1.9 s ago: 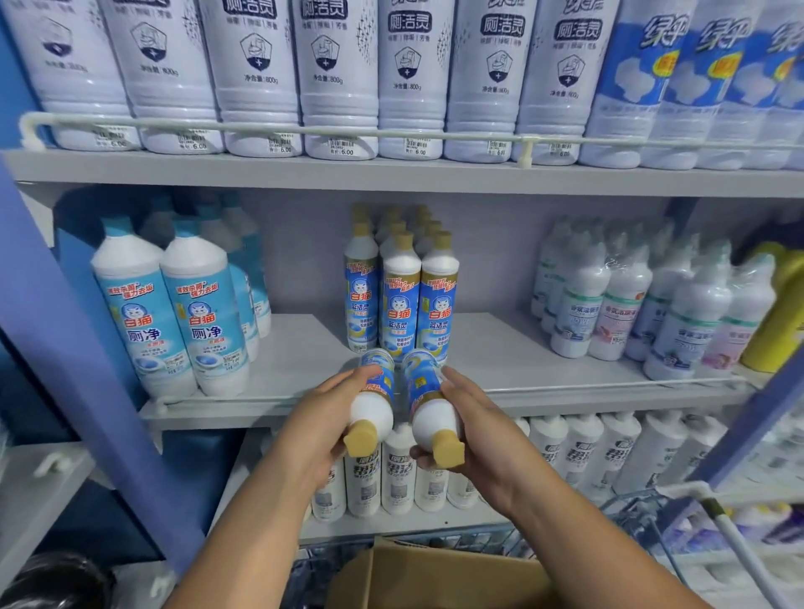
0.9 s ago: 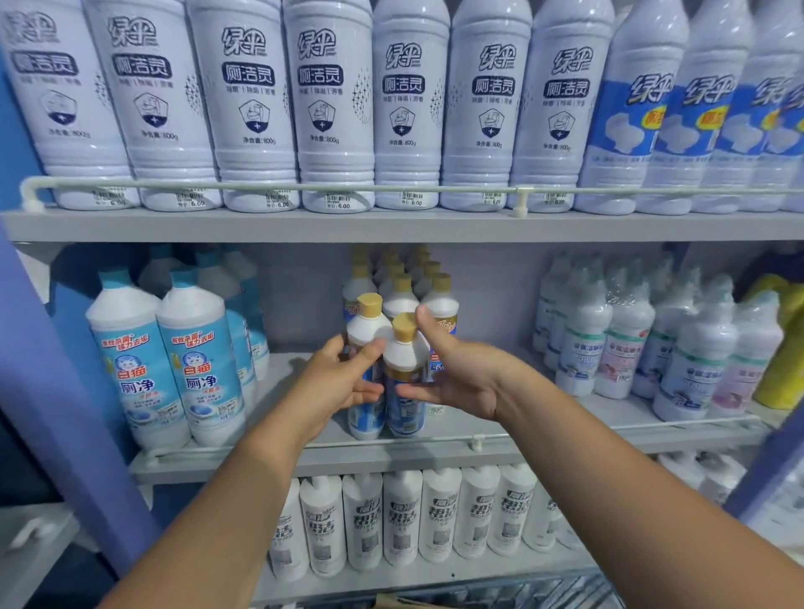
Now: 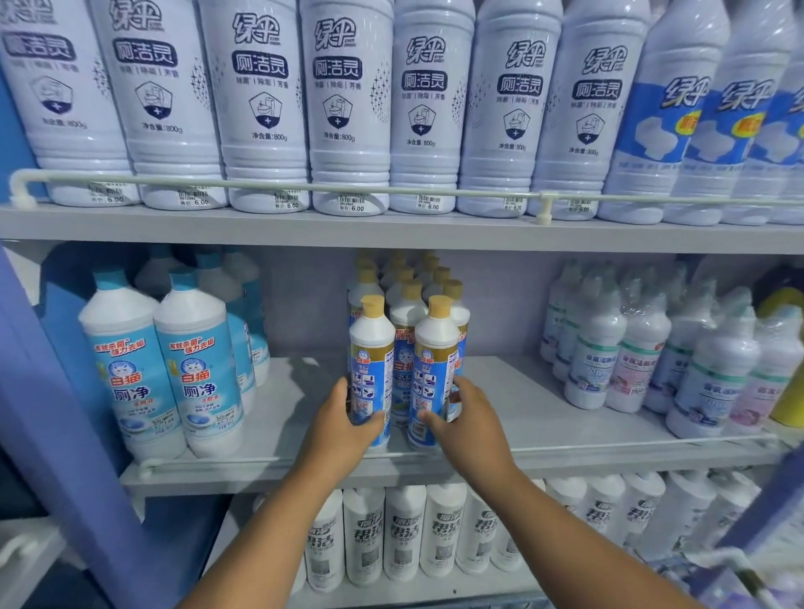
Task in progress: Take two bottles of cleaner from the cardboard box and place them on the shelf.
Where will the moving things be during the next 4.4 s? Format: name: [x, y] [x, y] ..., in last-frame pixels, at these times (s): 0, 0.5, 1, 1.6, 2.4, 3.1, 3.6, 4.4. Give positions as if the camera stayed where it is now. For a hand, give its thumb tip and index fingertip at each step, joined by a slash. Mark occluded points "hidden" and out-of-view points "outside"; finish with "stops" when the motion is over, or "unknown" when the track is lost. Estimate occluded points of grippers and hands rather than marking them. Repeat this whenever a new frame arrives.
blue-label cleaner bottle with yellow cap: [371, 370] [358, 357] [365, 355] [368, 352] [372, 339] stops
blue-label cleaner bottle with yellow cap: [433, 373] [430, 371] [430, 371] [424, 371] [377, 368] [365, 369] [366, 370] [387, 387]
left hand: [385, 418]/[370, 390] [378, 395]/[348, 373] [370, 407]/[359, 387] [378, 407]/[366, 386] [363, 399]/[348, 384] [373, 419]/[355, 390] [373, 417]/[356, 398] [439, 572]/[412, 512]
right hand: [419, 409]/[437, 378] [415, 420]/[442, 394] [410, 422]/[441, 398] [405, 424]/[431, 396] [371, 428]/[384, 398] [434, 400]/[451, 383] [434, 398]/[450, 386] [499, 598]/[500, 530]

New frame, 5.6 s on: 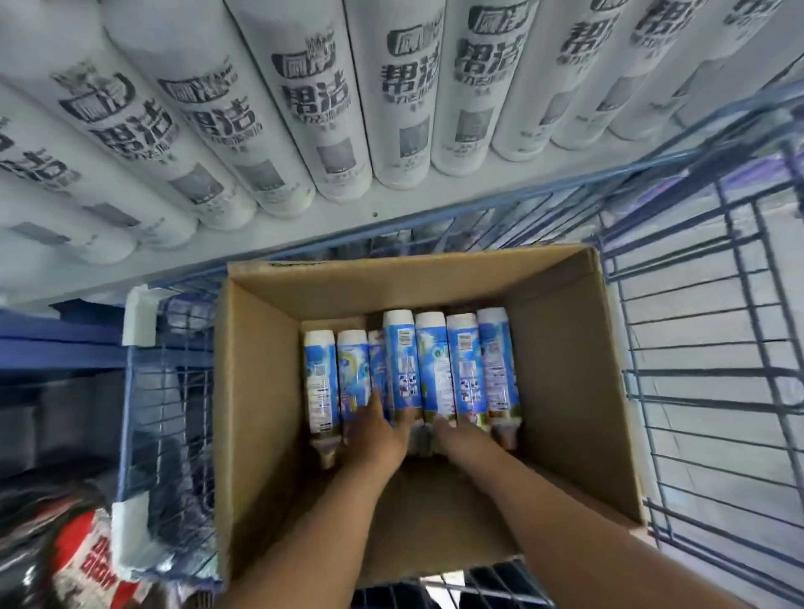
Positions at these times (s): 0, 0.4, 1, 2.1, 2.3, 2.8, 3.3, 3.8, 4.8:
blue-label cleaner bottle with yellow cap: [402, 370] [400, 369] [391, 384] hidden hidden hidden hidden hidden hidden
left hand: [417, 402]/[384, 392] [414, 395]/[394, 397] [404, 370]/[399, 392] unknown
right hand: [440, 412]/[450, 422] [432, 396]/[428, 423] [414, 365]/[416, 389] unknown

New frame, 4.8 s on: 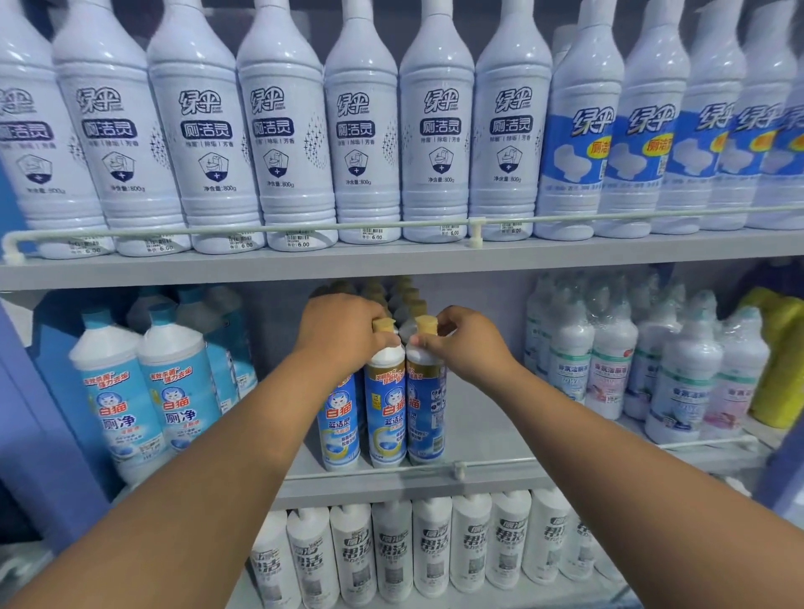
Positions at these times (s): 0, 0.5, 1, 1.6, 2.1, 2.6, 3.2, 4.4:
blue-label cleaner bottle with yellow cap: [338, 414] [338, 414] [338, 414] [335, 398] stops
left hand: [400, 334]/[383, 322] [388, 337]/[388, 316] [390, 334]/[385, 318] [337, 344]/[323, 339] [340, 343]/[327, 338] [338, 357]/[320, 334] [411, 557]/[381, 509] outside
right hand: [410, 335]/[436, 334] [410, 336]/[417, 332] [417, 329]/[423, 325] [415, 332]/[423, 326] [417, 333]/[425, 325] [419, 344]/[431, 334] [482, 585]/[491, 523] outside

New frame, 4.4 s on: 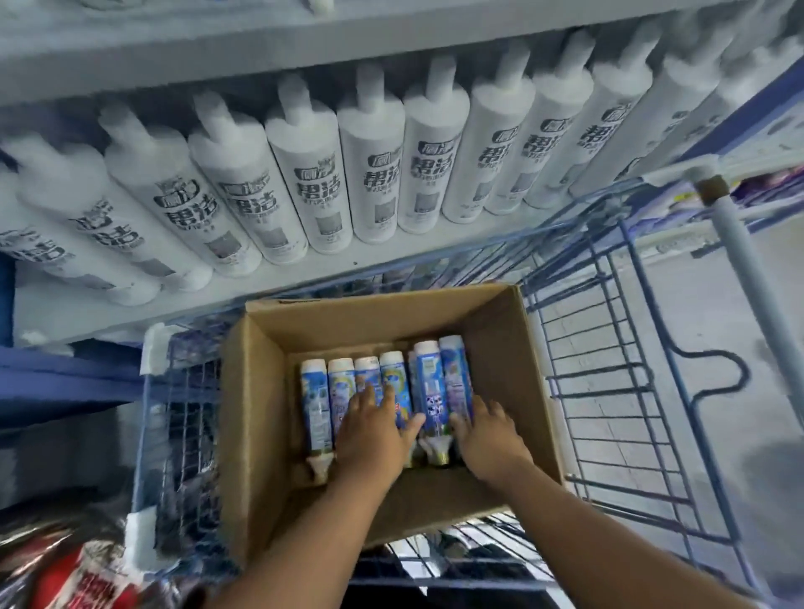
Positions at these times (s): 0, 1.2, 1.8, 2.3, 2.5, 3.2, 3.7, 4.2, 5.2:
blue-label cleaner bottle with yellow cap: [431, 396] [406, 388] [386, 398] [359, 422] [348, 418] outside outside outside outside
blue-label cleaner bottle with yellow cap: [457, 383] [436, 385] [428, 399] [432, 415] [450, 405] outside outside outside hidden
left hand: [419, 412]/[387, 383] [422, 398]/[410, 410] [398, 392]/[381, 405] [370, 424]/[376, 442] [379, 432]/[382, 416] unknown
right hand: [455, 415]/[477, 398] [426, 400]/[429, 412] [413, 399]/[418, 409] [434, 428]/[412, 436] [460, 426]/[419, 436] unknown

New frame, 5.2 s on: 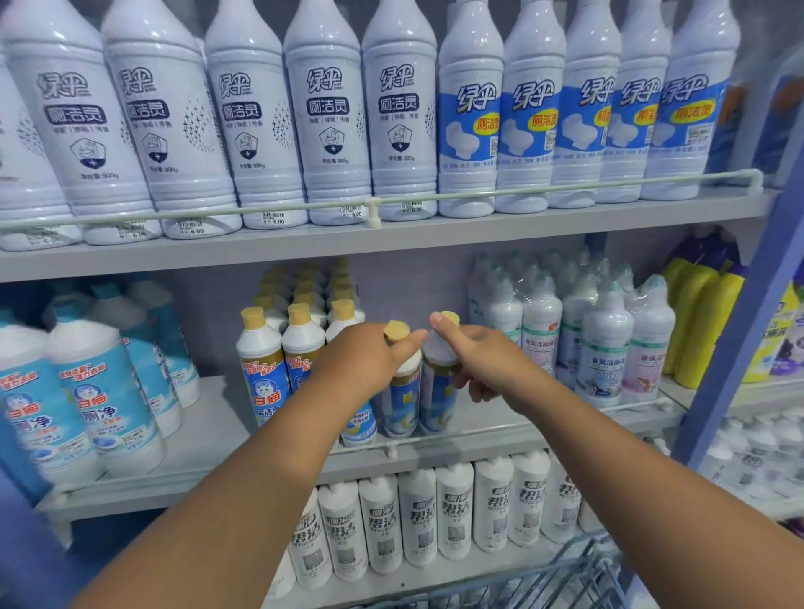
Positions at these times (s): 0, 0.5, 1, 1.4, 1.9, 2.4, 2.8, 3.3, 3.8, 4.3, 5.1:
blue-label cleaner bottle with yellow cap: [440, 374] [434, 367] stops
left hand: [424, 329]/[399, 357] [412, 316]/[376, 311] [394, 312]/[392, 294] [391, 312]/[390, 297] [389, 309]/[391, 294] [395, 315]/[392, 278] [401, 371]/[393, 327] [394, 573]/[373, 514] outside outside outside
right hand: [436, 309]/[440, 354] [422, 313]/[427, 319] [413, 330]/[424, 314] [409, 339]/[425, 308] [412, 341]/[430, 310] [418, 342]/[442, 313] [436, 395]/[455, 362] [443, 585]/[455, 514] outside outside outside

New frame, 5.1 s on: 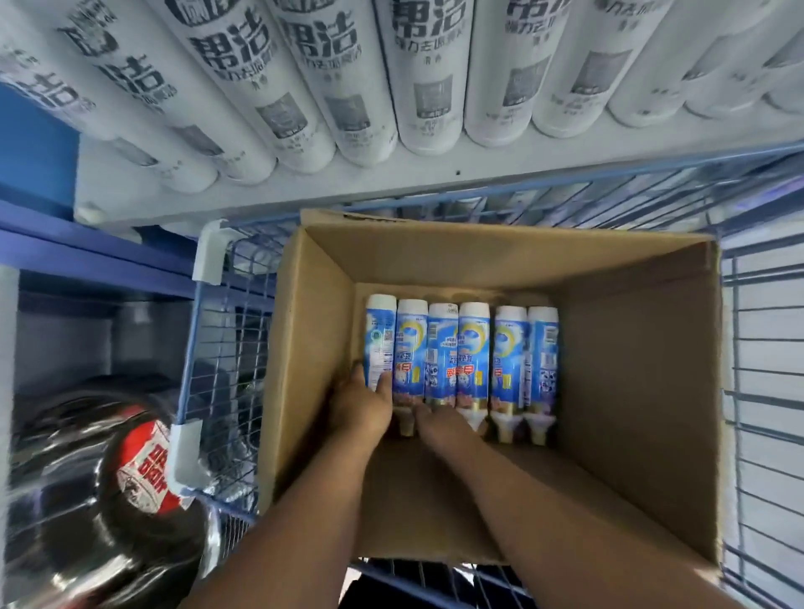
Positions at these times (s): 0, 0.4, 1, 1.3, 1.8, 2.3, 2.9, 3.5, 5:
blue-label cleaner bottle with yellow cap: [379, 352] [378, 348] [381, 346] [391, 349] [384, 396] hidden hidden hidden hidden
blue-label cleaner bottle with yellow cap: [410, 360] [409, 355] [417, 347] [428, 352] [485, 398] hidden hidden hidden hidden
left hand: [390, 373]/[374, 369] [387, 366]/[371, 378] [400, 354]/[383, 368] [409, 333]/[395, 364] [402, 400]/[377, 407] unknown
right hand: [415, 401]/[424, 408] [406, 375]/[400, 391] [412, 366]/[415, 380] [425, 350]/[421, 381] [486, 425]/[461, 419] unknown

